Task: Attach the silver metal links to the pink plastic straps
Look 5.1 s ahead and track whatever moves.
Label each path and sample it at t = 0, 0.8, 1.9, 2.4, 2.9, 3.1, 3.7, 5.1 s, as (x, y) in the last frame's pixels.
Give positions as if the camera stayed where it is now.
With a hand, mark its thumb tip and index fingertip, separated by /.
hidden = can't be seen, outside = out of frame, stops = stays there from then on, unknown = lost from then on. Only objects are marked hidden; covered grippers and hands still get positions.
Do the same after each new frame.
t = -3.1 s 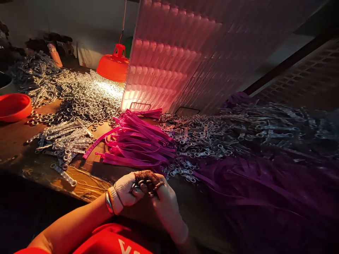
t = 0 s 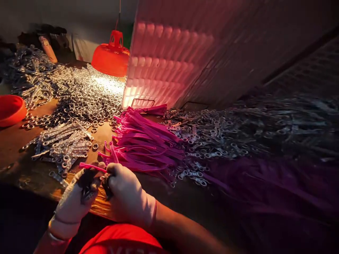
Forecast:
bunch of silver metal rings: (89, 189) (145, 203) hidden hidden hidden (153, 191) (154, 195) (146, 209)
bunch of silver metal clasps: (106, 185) (173, 201) (173, 202) (174, 205) (185, 192) (189, 168) (194, 189) (182, 204)
pink plastic strap: (94, 168) hidden (168, 192) (156, 189) (146, 188) hidden hidden hidden
left hand: (95, 176)/(98, 170) (166, 186)/(161, 196) (167, 194)/(169, 198) (160, 198)/(166, 207) unknown
right hand: (107, 185)/(105, 180) (175, 205)/(163, 191) (176, 204)/(168, 193) (181, 209)/(177, 208) (180, 190)/(179, 186) (190, 173)/(183, 171) (184, 183)/(177, 178) (167, 198)/(167, 185)

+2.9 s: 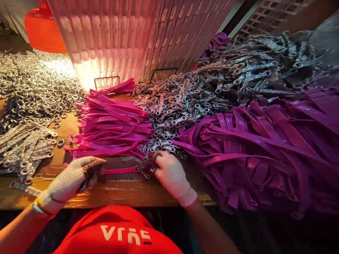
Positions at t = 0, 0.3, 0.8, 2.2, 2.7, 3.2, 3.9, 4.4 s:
bunch of silver metal rings: hidden (115, 174) (119, 177) (113, 192) (107, 189) (106, 194) (109, 205) (116, 191)
bunch of silver metal clasps: (154, 164) (158, 141) (155, 160) (144, 178) (148, 179) (140, 178) (136, 186) (146, 182)
right hand: (150, 164)/(149, 160) (159, 146)/(154, 145) (145, 158)/(141, 154) (134, 175)/(131, 164) (136, 175)/(137, 167) (130, 173)/(127, 162) (131, 183)/(127, 189) (139, 176)/(134, 174)

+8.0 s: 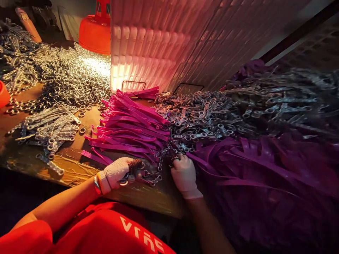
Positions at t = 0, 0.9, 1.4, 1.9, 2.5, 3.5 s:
bunch of silver metal rings: (126, 179) (127, 187) (129, 176) (120, 160) (115, 146) hidden
bunch of silver metal clasps: (174, 160) (148, 177) (141, 176) (150, 131) (146, 189) (140, 168)
pink plastic strap: hidden hidden hidden hidden (126, 152) (138, 159)
left hand: (144, 162)/(142, 172) (148, 167)/(141, 175) (142, 161)/(138, 168) (122, 145)/(131, 150) (121, 139)/(126, 138) (142, 160)/(131, 167)
right hand: (177, 164)/(171, 164) (153, 181)/(148, 179) (145, 178)/(142, 177) (150, 134)/(146, 131) (136, 182)/(139, 196) (144, 171)/(140, 171)

